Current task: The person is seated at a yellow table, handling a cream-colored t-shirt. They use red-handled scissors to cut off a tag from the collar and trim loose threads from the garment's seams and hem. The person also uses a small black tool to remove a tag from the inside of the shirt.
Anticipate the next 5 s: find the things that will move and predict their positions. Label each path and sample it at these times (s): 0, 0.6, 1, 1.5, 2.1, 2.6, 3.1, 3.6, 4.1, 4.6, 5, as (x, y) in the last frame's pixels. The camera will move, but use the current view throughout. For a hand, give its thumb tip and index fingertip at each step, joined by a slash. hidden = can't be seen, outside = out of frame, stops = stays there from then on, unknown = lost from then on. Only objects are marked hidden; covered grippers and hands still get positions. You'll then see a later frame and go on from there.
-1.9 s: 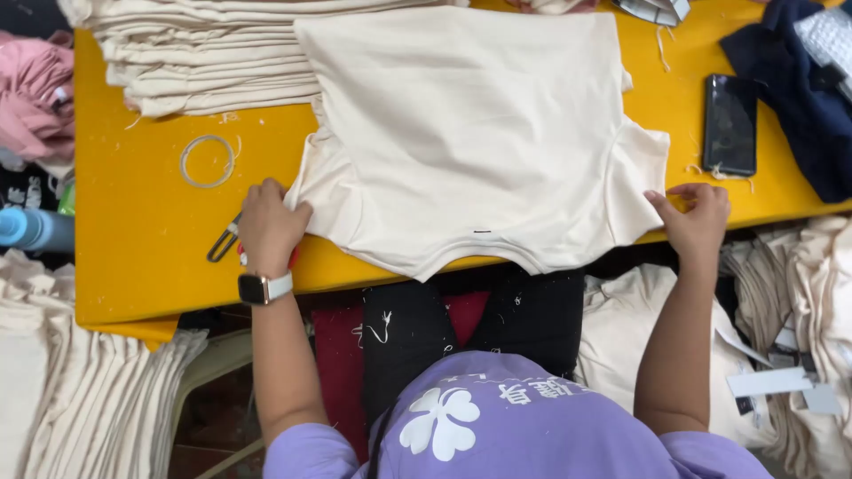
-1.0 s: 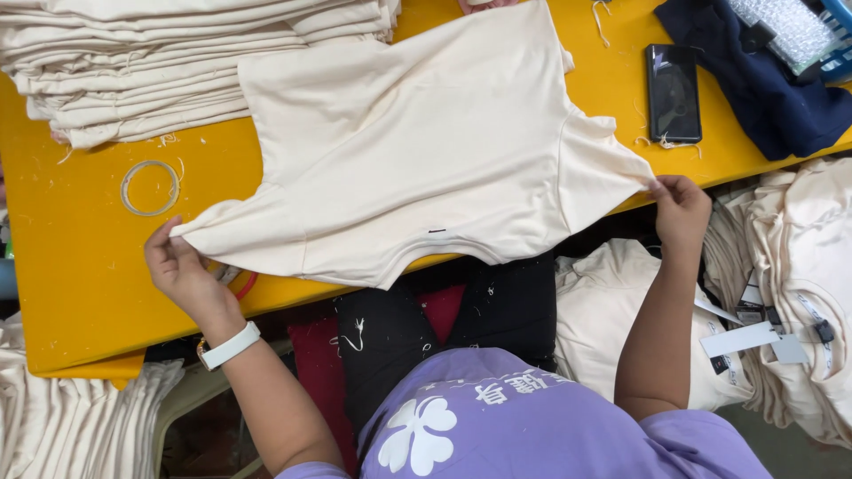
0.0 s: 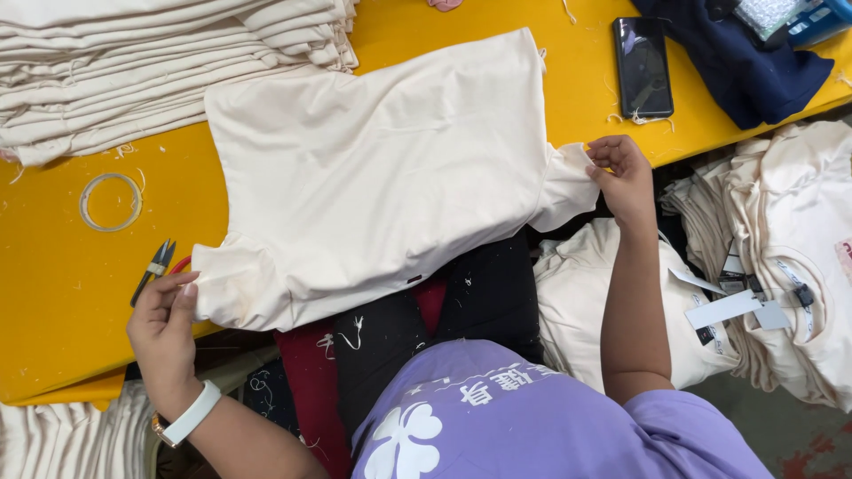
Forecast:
cream t-shirt: (389, 180) (402, 224) (410, 233) (412, 182) (368, 87) (286, 189) outside outside outside outside outside
cream t-shirt: (606, 303) (606, 303) (606, 303) (606, 303) (606, 303) (606, 303) (606, 303) (606, 303) (653, 328) (642, 318) (661, 316)
left hand: (190, 287)/(191, 278) (111, 379)/(96, 396) (108, 292)/(96, 294) (73, 274)/(87, 235) (93, 236)/(117, 212) outside unknown
right hand: (592, 172)/(594, 149) (676, 221)/(670, 215) (685, 154)/(631, 140) (724, 32)/outside outside outside outside (647, 245)/(648, 238) (581, 323)/(584, 325) (569, 310)/(571, 310) (667, 374)/(677, 359)

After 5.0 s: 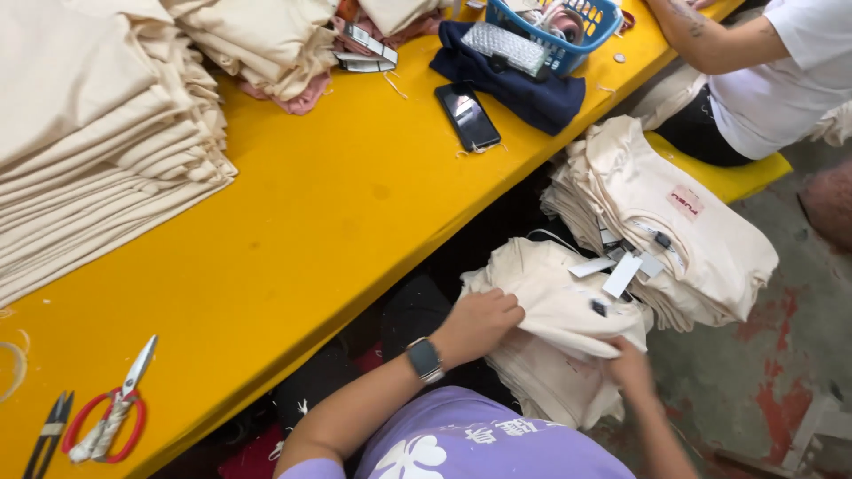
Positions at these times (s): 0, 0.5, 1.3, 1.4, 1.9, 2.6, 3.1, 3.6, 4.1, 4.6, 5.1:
cream t-shirt: (559, 303) (268, 198) (296, 263) (296, 263) (304, 271) (293, 265) stops
red-handled scissors: (115, 411) (115, 411) (115, 411) (115, 411) (115, 411) (115, 411) (87, 404) (36, 391) (225, 239) (224, 244) (233, 237)
small black thread snips: (49, 434) (49, 434) (49, 434) (49, 434) (49, 434) (73, 413) (35, 451) (32, 455) stops
left hand: (506, 315)/(504, 319) outside (177, 321)/(185, 313) (173, 310)/(180, 303) (107, 362)/(90, 357) (89, 413)/(65, 405) (96, 422)/(66, 427) (54, 417)/(26, 421) (222, 267)/(216, 244) (213, 266)/(217, 251) (225, 261)/(227, 243)
right hand: (598, 356)/(600, 340) (548, 65)/(551, 72) (448, 149)/(467, 124) (447, 146)/(466, 123) (265, 222)/(255, 212) (292, 214)/(298, 216) (271, 193)/(268, 196) (271, 193)/(267, 197) (268, 195)/(265, 199) (276, 203)/(281, 204) (278, 198)/(283, 200)

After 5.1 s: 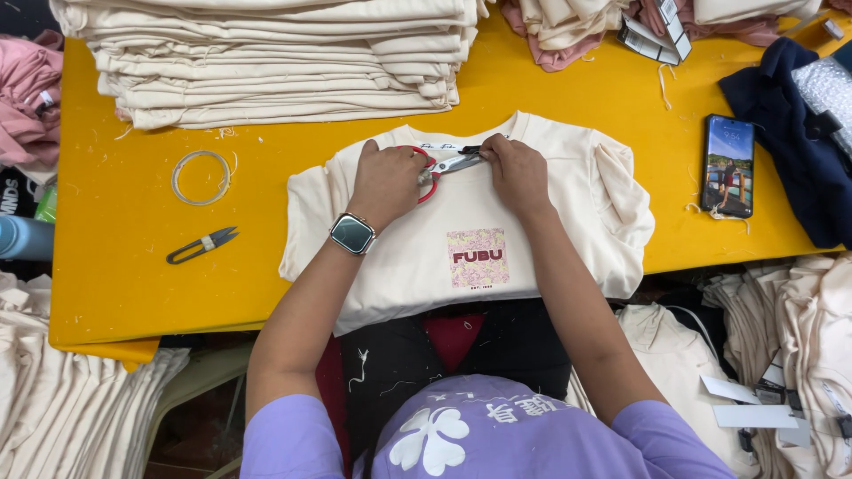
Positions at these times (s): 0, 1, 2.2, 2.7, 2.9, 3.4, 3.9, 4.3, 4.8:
cream t-shirt: (466, 224) (474, 224) (465, 230) (466, 227) (468, 229) (471, 229) (473, 229) (473, 235) (479, 242)
red-handled scissors: (434, 169) (213, 171) (209, 181) stops
small black thread snips: (202, 245) (202, 245) (217, 241) (410, 208) (421, 207) (407, 230) (415, 191) (382, 259) (395, 282)
left hand: (410, 183)/(419, 166) (221, 191)/(202, 177) (221, 245)/(203, 243) (405, 218)/(397, 199) (417, 215)/(413, 202) (418, 229)/(411, 216) (411, 207)/(407, 189) (388, 269)/(391, 252) (416, 292)/(411, 275)
right hand: (486, 149)/(489, 153) (409, 145)/(414, 132) (445, 214)/(461, 151) (445, 228)/(459, 169) (444, 230)/(457, 171) (441, 231)/(455, 172) (509, 168)/(500, 133) (595, 232)/(597, 238) (603, 280)/(605, 282)

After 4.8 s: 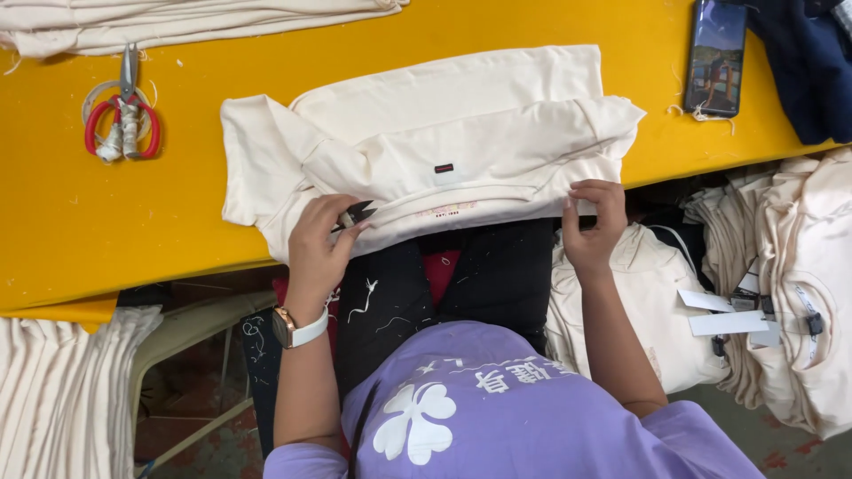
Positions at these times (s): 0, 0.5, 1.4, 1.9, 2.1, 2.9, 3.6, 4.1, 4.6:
small black thread snips: (351, 214) (361, 200) (299, 175) (322, 183) (329, 183) (508, 173) (487, 153) (487, 156) (493, 175)
left hand: (367, 219)/(360, 201) (371, 205)/(361, 197) (321, 175)/(320, 161) (330, 185)/(325, 170) (334, 186)/(330, 171) (513, 189)/(512, 170) (508, 167)/(502, 161) (496, 168)/(486, 158) (497, 185)/(486, 172)
right hand: (572, 191)/(573, 193) (558, 170)/(593, 140) (559, 149)/(544, 125) (551, 138)/(542, 129) (535, 145)/(532, 132) (533, 157)/(539, 140) (531, 160)/(542, 150) (524, 172)/(525, 172) (521, 180)/(519, 185)

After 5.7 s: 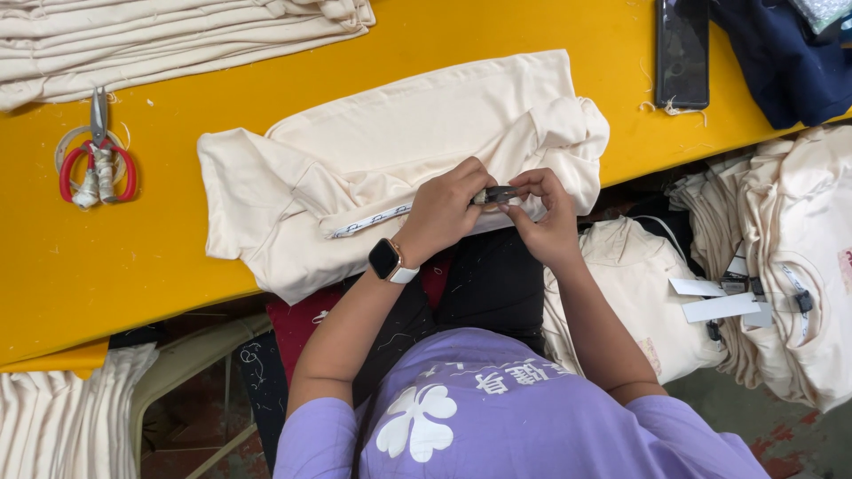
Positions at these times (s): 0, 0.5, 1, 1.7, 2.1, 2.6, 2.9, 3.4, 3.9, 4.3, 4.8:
small black thread snips: (493, 194) (486, 189) (452, 175) (471, 188) (368, 145) (441, 170) (407, 170) (367, 126) (369, 128) (476, 222) (494, 234)
left hand: (482, 203)/(491, 191) (494, 201)/(488, 189) (468, 190)/(462, 179) (475, 196)/(465, 184) (394, 153)/(389, 148) (436, 175)/(444, 164) (405, 185)/(407, 174) (379, 131)/(384, 137) (388, 135)/(386, 133) (467, 224)/(478, 206) (466, 228)/(490, 210)
right hand: (500, 206)/(514, 183) (497, 207)/(509, 182) (501, 204)/(507, 177) (499, 208)/(506, 177) (507, 196)/(507, 172) (493, 190)/(500, 169) (477, 140)/(483, 120) (481, 148)/(479, 120) (483, 143)/(488, 122) (505, 156)/(496, 140) (502, 160)/(509, 151)

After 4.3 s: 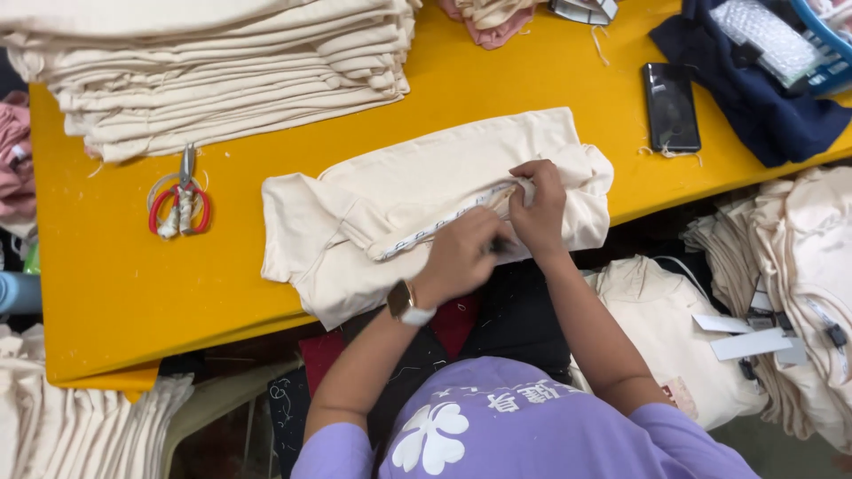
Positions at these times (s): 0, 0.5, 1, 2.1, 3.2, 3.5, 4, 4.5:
small black thread snips: (499, 245) (515, 255) (431, 167) (424, 216) (424, 226) (430, 225) (455, 257) (448, 233)
left hand: (491, 247)/(501, 230) (490, 251)/(512, 233) (435, 157)/(436, 165) (446, 198)/(446, 208) (449, 220)/(439, 211) (458, 216)/(446, 212) (467, 234)/(469, 226) (465, 226)/(455, 217)
right hand: (522, 190)/(515, 175) (520, 193)/(526, 184) (525, 209)/(502, 220) (488, 208)/(485, 185) (471, 236)/(477, 229) (465, 245)/(478, 237) (469, 237)/(486, 236) (471, 244)/(476, 239)

